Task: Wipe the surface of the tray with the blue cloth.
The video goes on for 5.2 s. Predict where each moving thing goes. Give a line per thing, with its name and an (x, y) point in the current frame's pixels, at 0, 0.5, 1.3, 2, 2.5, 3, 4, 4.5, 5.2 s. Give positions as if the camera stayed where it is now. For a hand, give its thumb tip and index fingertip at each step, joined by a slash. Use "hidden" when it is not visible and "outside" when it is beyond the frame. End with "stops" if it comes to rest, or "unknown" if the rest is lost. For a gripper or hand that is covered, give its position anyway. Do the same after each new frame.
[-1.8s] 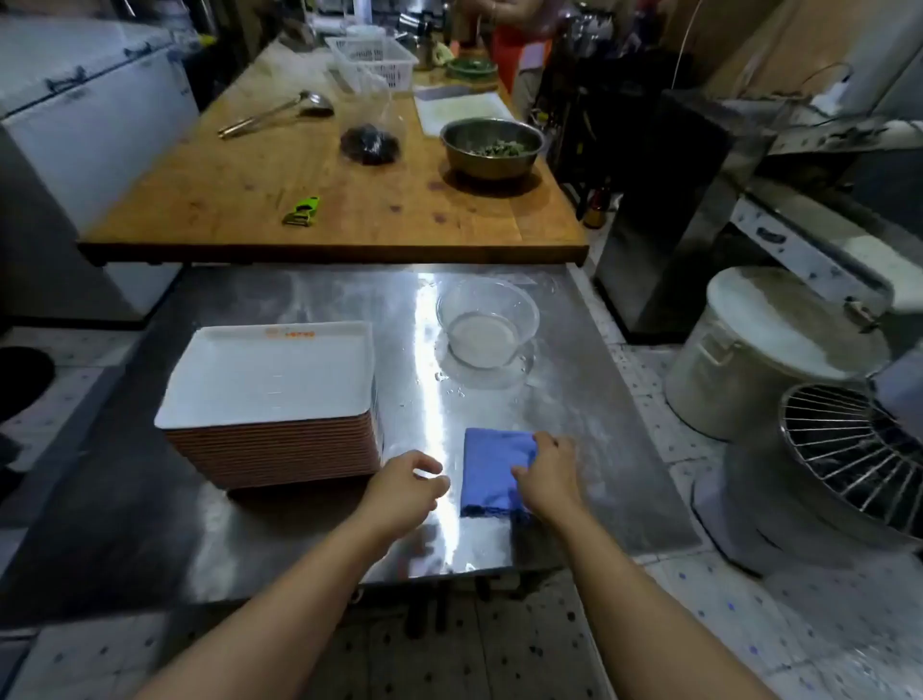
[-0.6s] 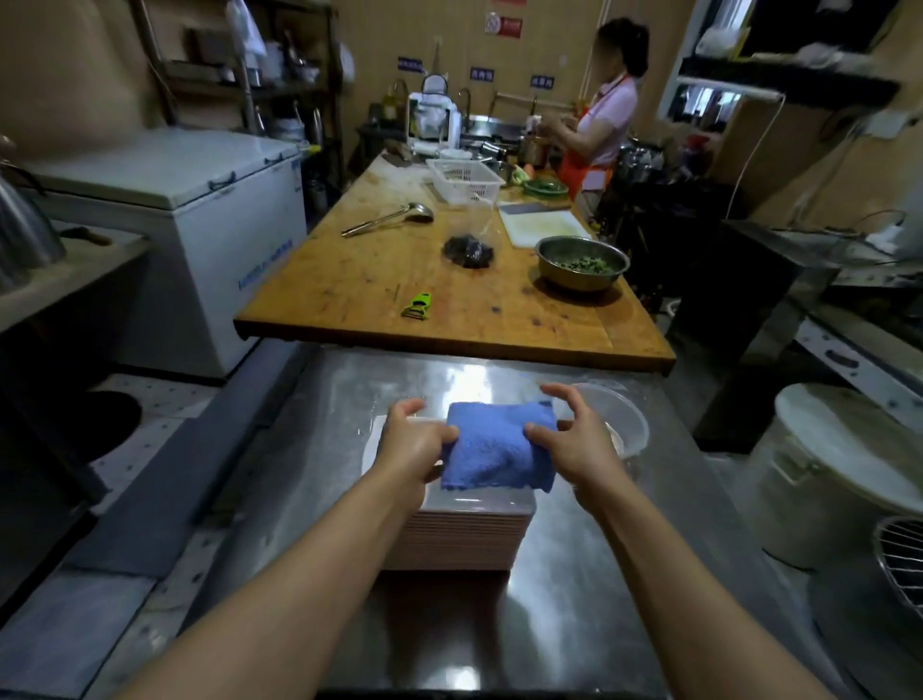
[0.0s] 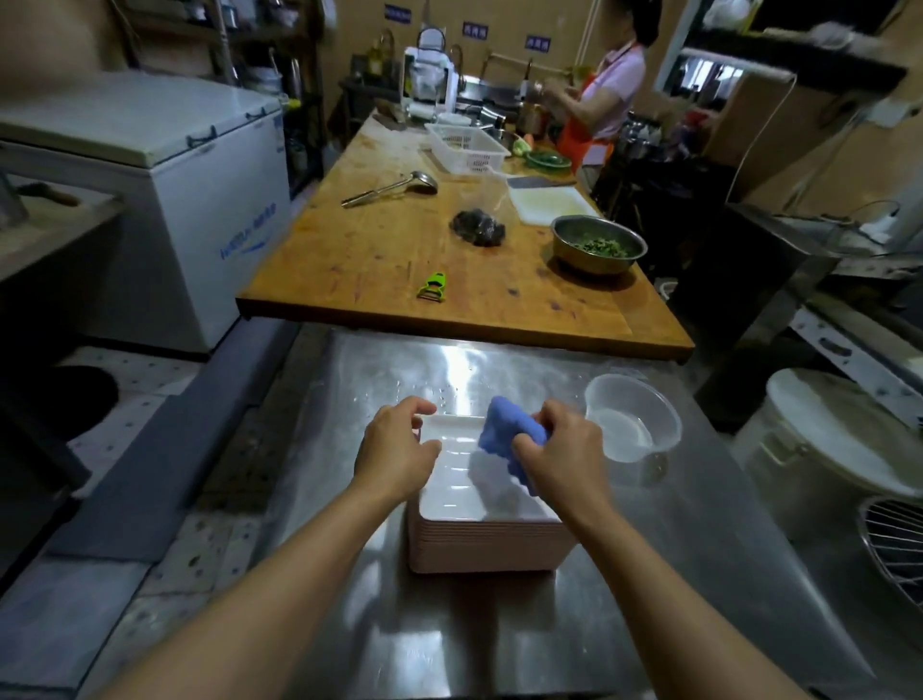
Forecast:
blue cloth: (511, 436) (459, 448) (550, 444) (438, 438) (494, 494) (552, 443) (513, 364) (490, 337) (607, 356)
white rectangular tray with red underside: (483, 469) (483, 469) (483, 469) (483, 469) (483, 469) (483, 469) (496, 442) (513, 420) (532, 391)
left hand: (439, 440)/(436, 407) (416, 460)/(416, 432) (412, 455)/(416, 428) (404, 475)/(423, 431) (419, 464)/(424, 431) (411, 469)/(433, 434) (417, 419)/(426, 400) (441, 344)/(444, 343) (451, 352)/(454, 340)
right hand: (528, 438)/(536, 440) (464, 459)/(454, 429) (560, 465)/(555, 443) (449, 457)/(441, 430) (510, 510)/(497, 496) (569, 452)/(561, 425) (523, 366)/(511, 358) (482, 321)/(470, 303) (601, 337)/(608, 332)

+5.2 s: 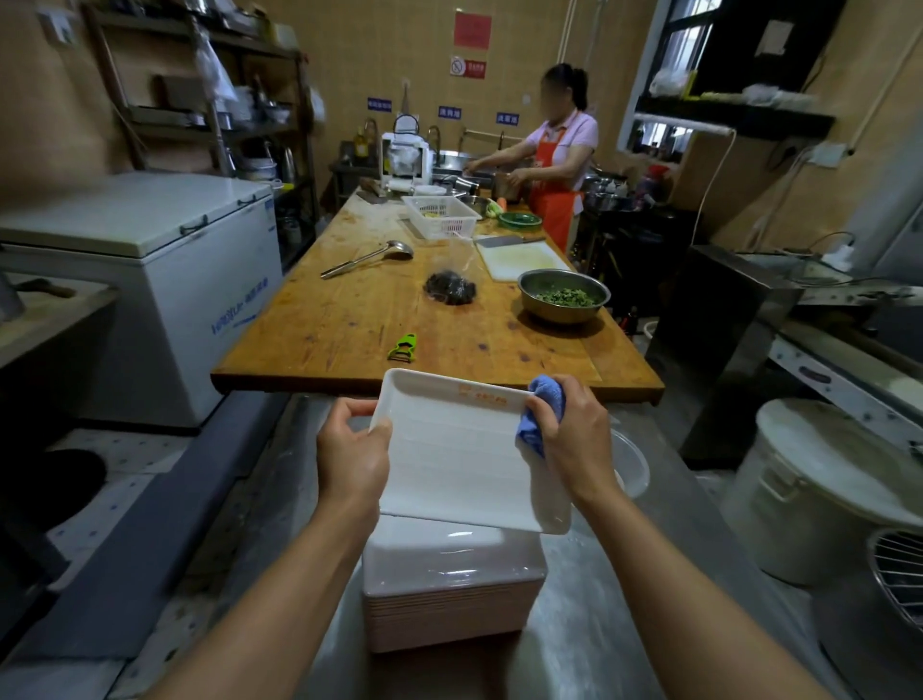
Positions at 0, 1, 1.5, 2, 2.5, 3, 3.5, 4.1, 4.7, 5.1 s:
blue cloth: (541, 410) (526, 465) (532, 437) (441, 454) (481, 410) (485, 467) (639, 532) (748, 647) (698, 696) (695, 687)
white rectangular tray with red underside: (464, 450) (498, 407) (471, 443) (465, 447) (448, 503) (446, 490) (559, 498) (686, 581) (656, 607) (647, 608)
left hand: (383, 418)/(382, 406) (451, 462)/(442, 446) (406, 380)/(462, 428) (405, 417)/(464, 426) (399, 461)/(442, 461) (406, 457)/(453, 462) (557, 485)/(563, 466) (672, 609)/(716, 616) (598, 627)/(604, 570) (585, 626)/(590, 567)
right hand: (531, 392)/(540, 386) (540, 439)/(536, 446) (527, 440)/(536, 427) (450, 489)/(431, 433) (486, 411)/(476, 386) (488, 483)/(484, 436) (666, 514)/(645, 502) (726, 594)/(730, 617) (694, 648)/(692, 649) (696, 646)/(691, 651)

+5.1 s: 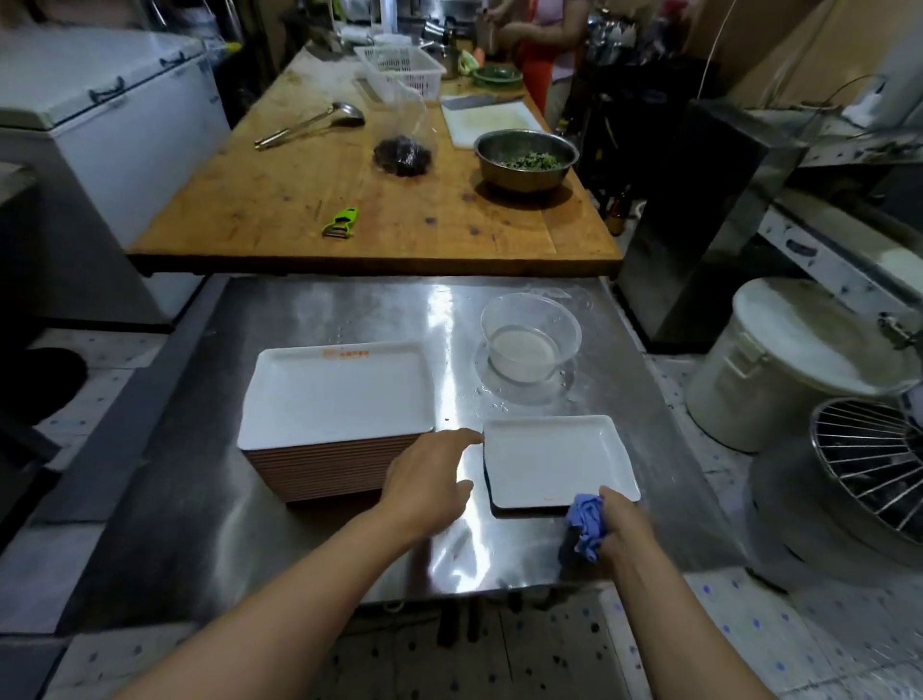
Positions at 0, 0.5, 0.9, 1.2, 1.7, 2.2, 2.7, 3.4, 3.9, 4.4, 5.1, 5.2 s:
blue cloth: (586, 524) (461, 414) (386, 381) (387, 349) (273, 374) (282, 427) (390, 354) (366, 376) (295, 241) (369, 268) (478, 325) (486, 335)
white rectangular tray with red underside: (340, 394) (340, 394) (340, 394) (340, 394) (340, 394) (340, 394) (340, 394) (318, 373) (287, 334) (272, 308) (365, 285) (375, 284)
left hand: (466, 473)/(480, 422) (282, 404)/(254, 374) (252, 422)/(245, 404) (252, 423)/(244, 408) (262, 421)/(243, 408) (249, 401)/(254, 395) (256, 411)/(245, 406) (235, 380)/(234, 369) (209, 293)/(229, 279) (180, 259)/(182, 264) (266, 298)/(264, 304) (277, 301)/(278, 307)
right hand: (591, 492)/(588, 496) (477, 388)/(481, 392) (384, 403)/(397, 395) (389, 359)/(398, 344) (278, 366)/(272, 355) (293, 426)/(286, 430) (403, 357)/(404, 339) (374, 361)/(365, 361) (295, 210)/(280, 199) (365, 265)/(331, 247) (482, 305)/(484, 305) (489, 316)/(490, 313)

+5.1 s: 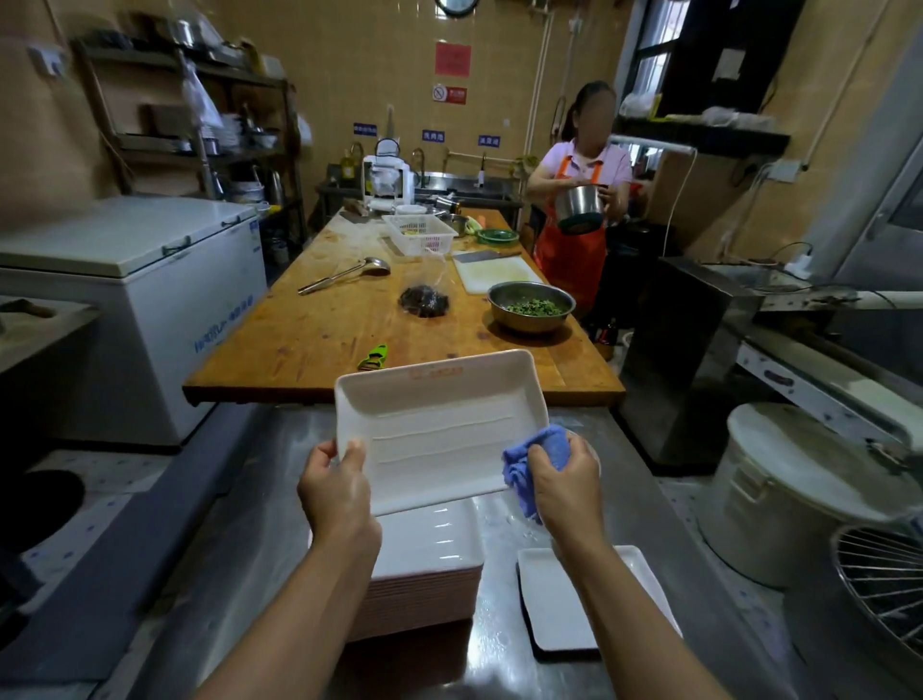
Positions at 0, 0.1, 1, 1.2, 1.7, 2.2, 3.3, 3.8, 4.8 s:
blue cloth: (531, 463) (536, 471) (478, 506) (440, 490) (487, 423) (509, 513) (726, 626) (720, 624) (494, 545)
white rectangular tray with red underside: (443, 432) (449, 430) (439, 449) (451, 458) (467, 496) (451, 480) (608, 586) (598, 590) (595, 593)
left hand: (355, 440)/(357, 446) (364, 442)/(367, 448) (408, 440)/(433, 426) (418, 457)/(441, 434) (428, 479)/(454, 459) (425, 466)/(439, 447) (609, 624)/(624, 609) (610, 623)/(617, 599) (337, 539)/(307, 511)
right hand: (533, 446)/(534, 446) (539, 455)/(537, 452) (473, 515)/(466, 456) (431, 480)/(423, 427) (491, 403)/(482, 400) (516, 500)/(503, 468) (738, 610)/(728, 592) (728, 604)/(719, 593) (498, 520)/(487, 509)

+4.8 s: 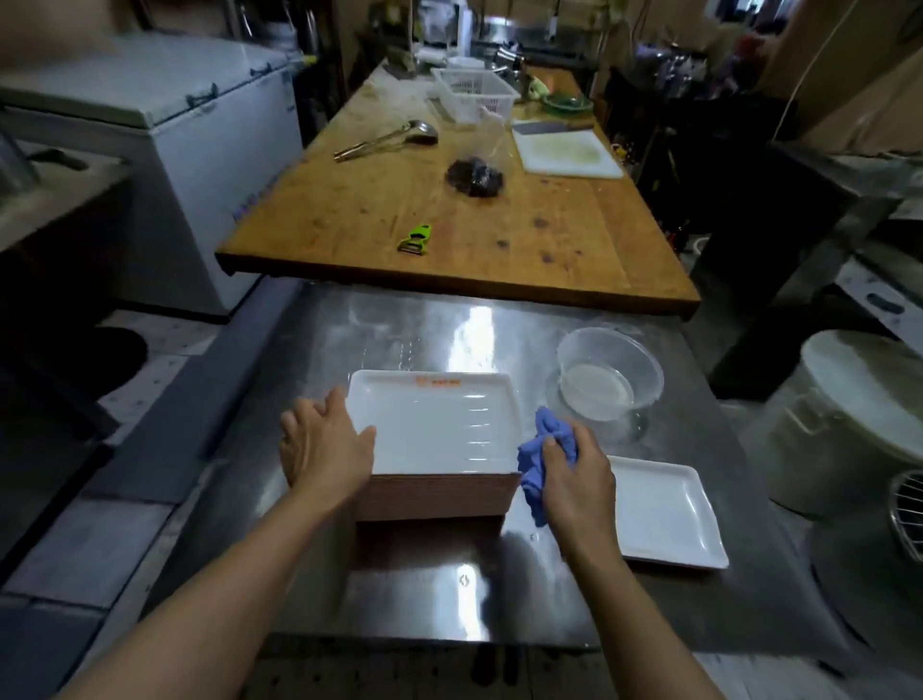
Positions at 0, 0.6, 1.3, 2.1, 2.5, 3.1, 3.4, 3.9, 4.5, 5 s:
blue cloth: (542, 456) (485, 414) (359, 406) (354, 438) (357, 385) (378, 407) (519, 384) (592, 323) (599, 304) (475, 369)
white rectangular tray with red underside: (433, 423) (433, 423) (433, 423) (438, 468) (437, 407) (457, 354) (449, 362) (467, 361) (508, 345) (490, 361)
left hand: (368, 427)/(337, 395) (348, 430)/(350, 415) (357, 437)/(349, 431) (333, 457)/(340, 461) (342, 405)/(359, 391) (363, 389)/(372, 372) (364, 386)/(371, 362) (359, 369)/(364, 338) (445, 272)/(485, 320) (456, 326)/(481, 309)
right hand: (549, 430)/(538, 416) (498, 412)/(498, 392) (368, 419)/(357, 401) (367, 443)/(360, 445) (362, 400)/(351, 373) (393, 434)/(385, 410) (535, 414)/(523, 396) (597, 317)/(586, 303) (571, 320)/(588, 301) (481, 400)/(468, 333)

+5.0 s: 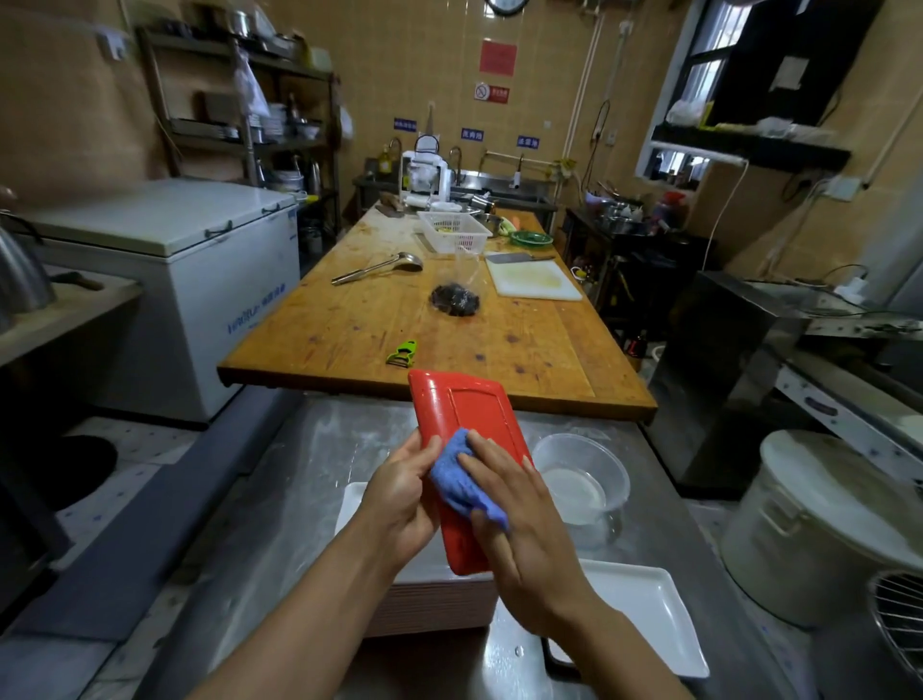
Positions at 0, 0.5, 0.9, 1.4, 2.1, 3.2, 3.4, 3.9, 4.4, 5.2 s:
blue cloth: (461, 476) (446, 397) (512, 400) (519, 468) (458, 493) (709, 557) (753, 587) (771, 632) (762, 631) (614, 546)
white rectangular tray with red underside: (473, 469) (484, 512) (470, 501) (466, 476) (466, 471) (616, 521) (682, 526) (656, 604) (646, 613) (638, 611)
left hand: (445, 439)/(465, 425) (445, 452)/(469, 428) (440, 460)/(462, 444) (417, 441)/(436, 429) (427, 446)/(445, 432) (574, 486)/(592, 489) (635, 538)/(643, 545) (657, 639)/(669, 623) (657, 650)/(656, 655) (525, 543)/(507, 494)
right hand: (467, 503)/(456, 446) (454, 411)/(441, 365) (516, 411)/(501, 396) (534, 498)/(510, 444) (461, 524)/(449, 463) (713, 561)/(696, 537) (762, 594)/(745, 579) (783, 638)/(768, 621) (774, 633)/(758, 612) (619, 541)/(610, 531)

